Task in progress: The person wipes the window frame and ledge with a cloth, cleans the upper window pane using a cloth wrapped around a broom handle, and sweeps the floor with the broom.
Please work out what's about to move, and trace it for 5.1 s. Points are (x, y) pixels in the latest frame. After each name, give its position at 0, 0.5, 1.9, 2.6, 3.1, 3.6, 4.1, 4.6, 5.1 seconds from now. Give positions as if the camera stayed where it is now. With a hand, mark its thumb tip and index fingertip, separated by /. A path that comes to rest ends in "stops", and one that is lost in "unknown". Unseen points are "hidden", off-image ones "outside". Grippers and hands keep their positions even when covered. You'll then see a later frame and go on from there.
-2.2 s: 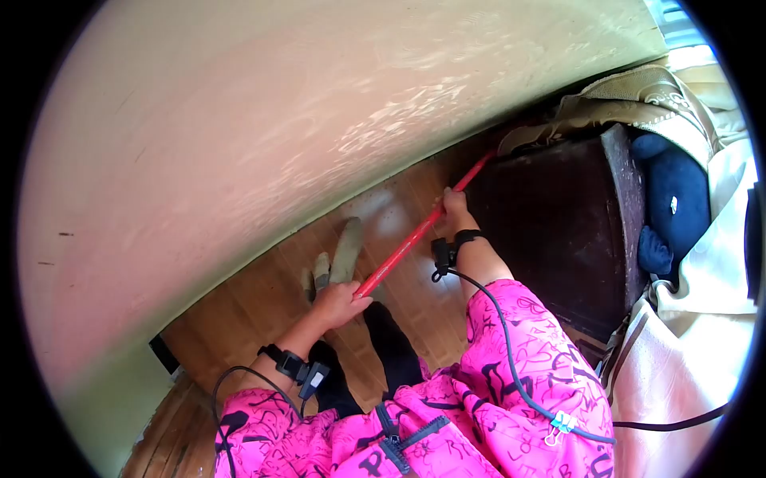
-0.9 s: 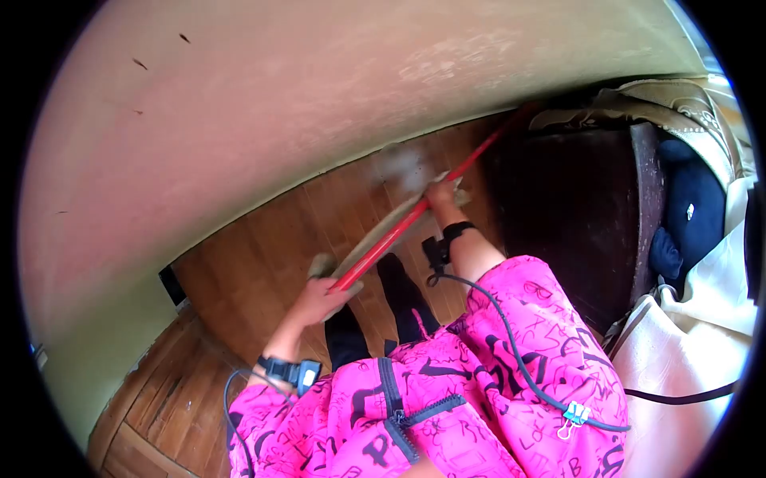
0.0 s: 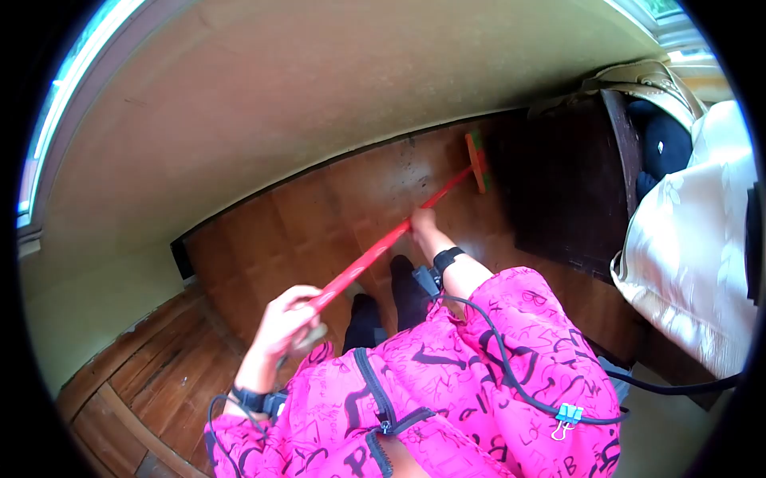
red-handled broom with green and red bristles: (421, 212) (350, 219) (376, 372) (534, 306) (560, 244) (496, 221) (426, 265) (579, 240) (591, 192)
off-white cleaning cloth: (311, 337) (270, 303) (317, 431) (322, 320) (331, 227) (279, 263) (278, 270) (300, 272) (476, 218)
left hand: (313, 309)/(318, 293) (229, 365)/(224, 353) outside (313, 324)/(305, 312) (269, 237)/(276, 232) (256, 267)/(261, 263) (250, 276)/(253, 274) (299, 256)/(299, 254) (441, 216)/(437, 219)
right hand: (414, 208)/(410, 211) (327, 226)/(322, 230) (335, 364)/(333, 370) (527, 298)/(528, 300) (546, 245)/(547, 254) (509, 276)/(514, 256) (464, 349)/(462, 324) (568, 290)/(568, 286) (609, 276)/(607, 282)

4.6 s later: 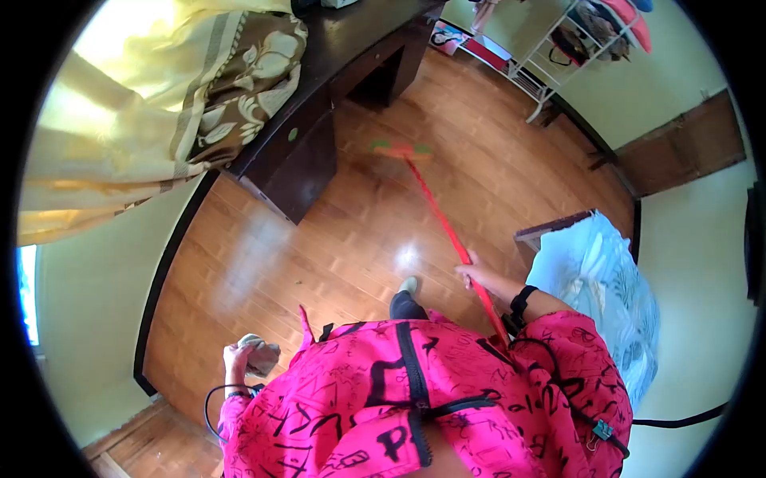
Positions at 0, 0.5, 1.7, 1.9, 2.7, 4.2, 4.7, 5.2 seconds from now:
red-handled broom with green and red bristles: (444, 222) (463, 166) (416, 99) (427, 106) (364, 220) (202, 316) (145, 355) (134, 392)
off-white cleaning cloth: (259, 355) (353, 257) (422, 228) (439, 231) (469, 305) (274, 431) outside outside
left hand: (252, 345)/(253, 344) (318, 274)/(319, 277) (418, 231)/(415, 237) (448, 248)/(447, 254) (474, 319)/(475, 324) (267, 447)/(265, 448) outside outside
right hand: (458, 267)/(460, 262) (523, 221)/(527, 226) (462, 113)/(467, 118) (475, 118)/(481, 123) (416, 169)/(415, 164) (235, 261)/(240, 246) (161, 351)/(172, 344) (143, 378)/(146, 367)

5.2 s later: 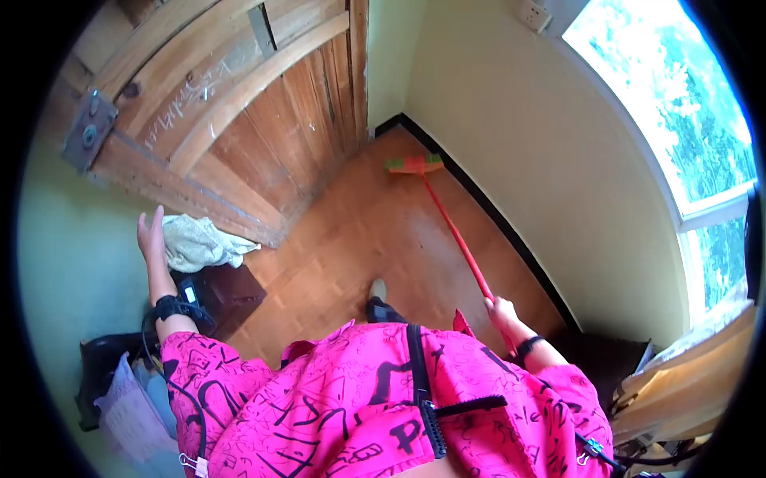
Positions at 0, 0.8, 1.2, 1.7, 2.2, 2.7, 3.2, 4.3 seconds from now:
red-handled broom with green and red bristles: (452, 228) (411, 148) (388, 177) (362, 233) (407, 137) (413, 234) (400, 229) (388, 217)
off-white cleaning cloth: (201, 244) (172, 221) (170, 223) (174, 225) (186, 236) stops
wooden panel door: (221, 102) (204, 109) (203, 113) (190, 119) (221, 111) (219, 114) (209, 122) (206, 114)
left hand: (158, 205)/(142, 211) (145, 196)/(144, 197) (148, 202)/(143, 195) (159, 214)/(157, 201) (152, 224)/(151, 212) (150, 224)/(148, 212) (159, 225)/(158, 210) (162, 223)/(160, 208)
right hand: (485, 299)/(492, 307) (451, 187)/(461, 191) (407, 225)/(418, 232) (373, 328)/(389, 336) (439, 160)/(450, 165) (409, 306)/(416, 323) (384, 268)/(386, 286) (400, 294)/(413, 306)

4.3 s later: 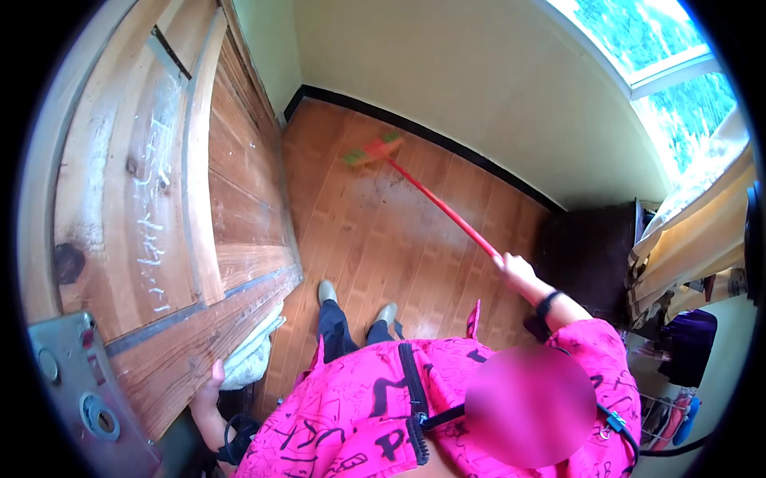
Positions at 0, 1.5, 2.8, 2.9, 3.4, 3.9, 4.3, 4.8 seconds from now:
red-handled broom with green and red bristles: (440, 204) (351, 223) (409, 301) (399, 326) (383, 367) (396, 355) (412, 387) (420, 376)
off-white cleaning cloth: (249, 355) (255, 356) (262, 348) (261, 342) (233, 355) (226, 366) (259, 337) (222, 318)
wooden panel door: (174, 191) (142, 256) (187, 411) (191, 409) (151, 366) (153, 355) (183, 407) (163, 415)
left hand: (215, 365)/(195, 348) (240, 339)/(220, 321) (253, 319)/(247, 297) (254, 314)/(245, 294) (201, 327)/(196, 310) (201, 336)/(194, 316) (250, 304)/(239, 286) (193, 301)/(193, 301)
right hand: (495, 264)/(505, 268) (385, 267)/(395, 270) (412, 353)/(417, 356) (405, 387)/(411, 388) (406, 449)/(416, 450) (441, 423)/(453, 422) (462, 467)/(474, 469) (495, 447)/(508, 445)

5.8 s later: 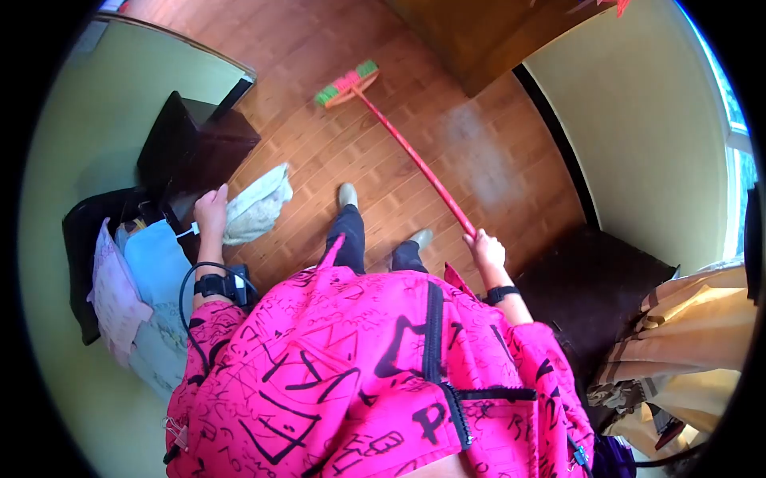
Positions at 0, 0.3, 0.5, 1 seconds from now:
red-handled broom with green and red bristles: (409, 151) (455, 226) (446, 227) (431, 182)
off-white cleaning cloth: (256, 206) (281, 192) (279, 212) (263, 217)
left hand: (225, 186)/(222, 203) (229, 189)/(227, 206) (240, 192)/(237, 208) (224, 192)/(223, 208)
right hand: (467, 239)/(479, 240) (523, 345)/(533, 348) (505, 329)/(515, 331) (490, 280)/(501, 282)

